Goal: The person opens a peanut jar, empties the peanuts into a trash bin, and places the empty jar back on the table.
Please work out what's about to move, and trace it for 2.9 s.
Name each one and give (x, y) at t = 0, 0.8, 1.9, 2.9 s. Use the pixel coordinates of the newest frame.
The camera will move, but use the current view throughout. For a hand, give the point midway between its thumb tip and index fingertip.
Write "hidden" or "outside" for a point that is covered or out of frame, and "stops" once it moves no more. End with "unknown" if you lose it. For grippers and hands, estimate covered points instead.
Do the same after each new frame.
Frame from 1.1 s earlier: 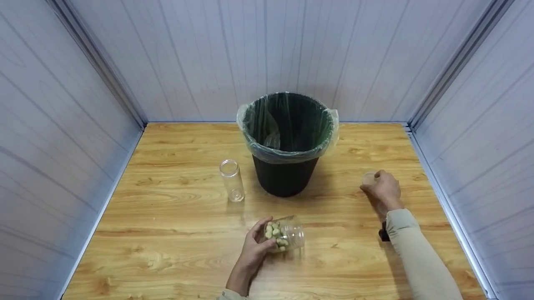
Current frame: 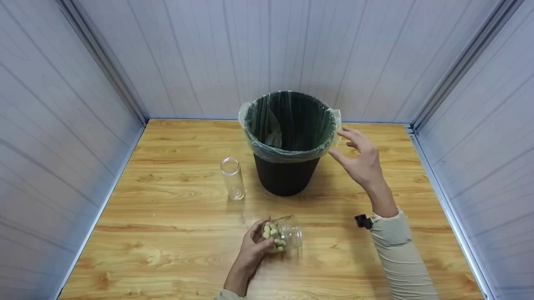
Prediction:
wide clear plastic jar: (282, 234) (269, 219) (246, 130) (250, 122)
bunch of peanuts: (274, 236) (259, 221) (245, 136) (247, 127)
left hand: (270, 227) (256, 213) (232, 120) (238, 112)
right hand: (331, 140) (320, 145) stops

